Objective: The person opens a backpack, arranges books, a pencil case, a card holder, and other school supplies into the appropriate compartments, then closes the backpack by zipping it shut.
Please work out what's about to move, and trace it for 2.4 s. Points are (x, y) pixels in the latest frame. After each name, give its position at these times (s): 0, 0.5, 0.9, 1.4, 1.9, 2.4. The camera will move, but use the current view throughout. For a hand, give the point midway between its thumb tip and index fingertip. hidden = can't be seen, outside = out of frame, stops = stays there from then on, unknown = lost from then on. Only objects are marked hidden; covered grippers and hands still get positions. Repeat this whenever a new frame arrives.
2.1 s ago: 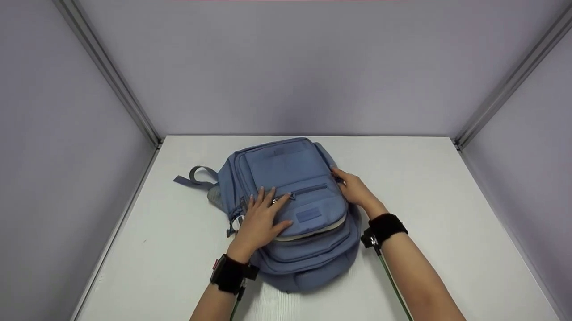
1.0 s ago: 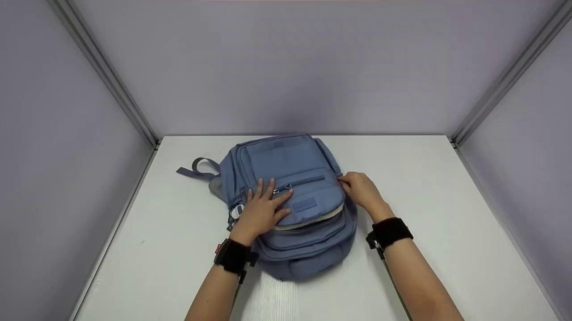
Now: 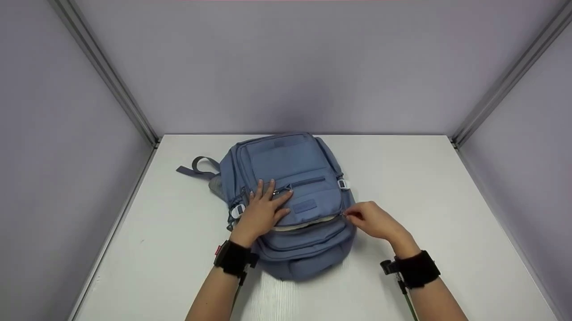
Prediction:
left hand: (289, 201) (289, 201) (289, 202) (282, 207) (289, 232) (285, 233)
right hand: (344, 218) (326, 231) (301, 237) (298, 238) (290, 238) (300, 222)

